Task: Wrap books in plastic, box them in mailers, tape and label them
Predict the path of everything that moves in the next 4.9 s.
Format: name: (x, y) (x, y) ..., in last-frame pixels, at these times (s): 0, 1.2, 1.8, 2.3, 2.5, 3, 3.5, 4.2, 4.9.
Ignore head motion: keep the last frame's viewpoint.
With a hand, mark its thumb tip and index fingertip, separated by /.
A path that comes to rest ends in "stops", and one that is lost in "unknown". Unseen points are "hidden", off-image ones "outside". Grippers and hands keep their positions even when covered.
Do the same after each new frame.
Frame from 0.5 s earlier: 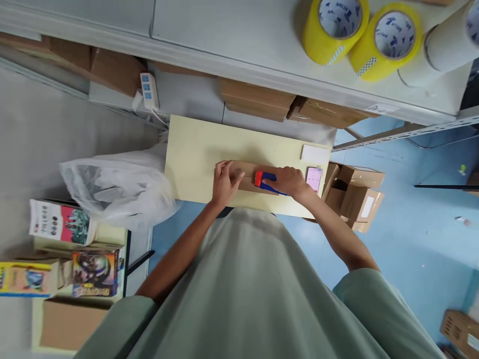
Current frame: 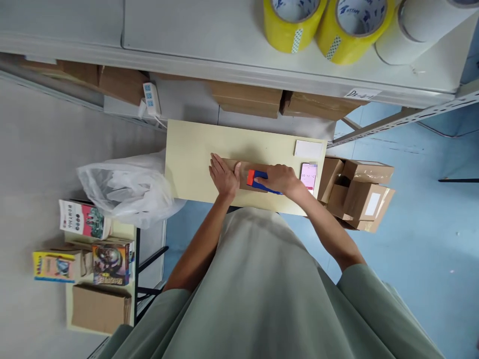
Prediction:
brown cardboard mailer box: (242, 175) (243, 174) (242, 175) (224, 170) (221, 172) (216, 178) (220, 174) (229, 166) (228, 168)
orange and blue tape dispenser: (261, 181) (283, 181) (276, 174) (256, 181) (250, 188) (258, 215) (261, 206) (270, 186) (271, 182)
left hand: (239, 161)/(216, 153) (239, 161)/(215, 153) (238, 173)/(222, 169) (202, 177)/(204, 171) (200, 186)/(203, 181) (208, 183)/(213, 171) (239, 182)/(242, 167) (246, 172)/(250, 157) (246, 169)/(246, 151)
right hand: (257, 179)/(269, 179) (274, 185)/(279, 186) (273, 174)/(274, 181) (255, 182)/(257, 186) (247, 191)/(251, 194) (251, 221)/(263, 217) (255, 215)/(263, 207) (265, 194)/(272, 185) (265, 190)/(272, 182)

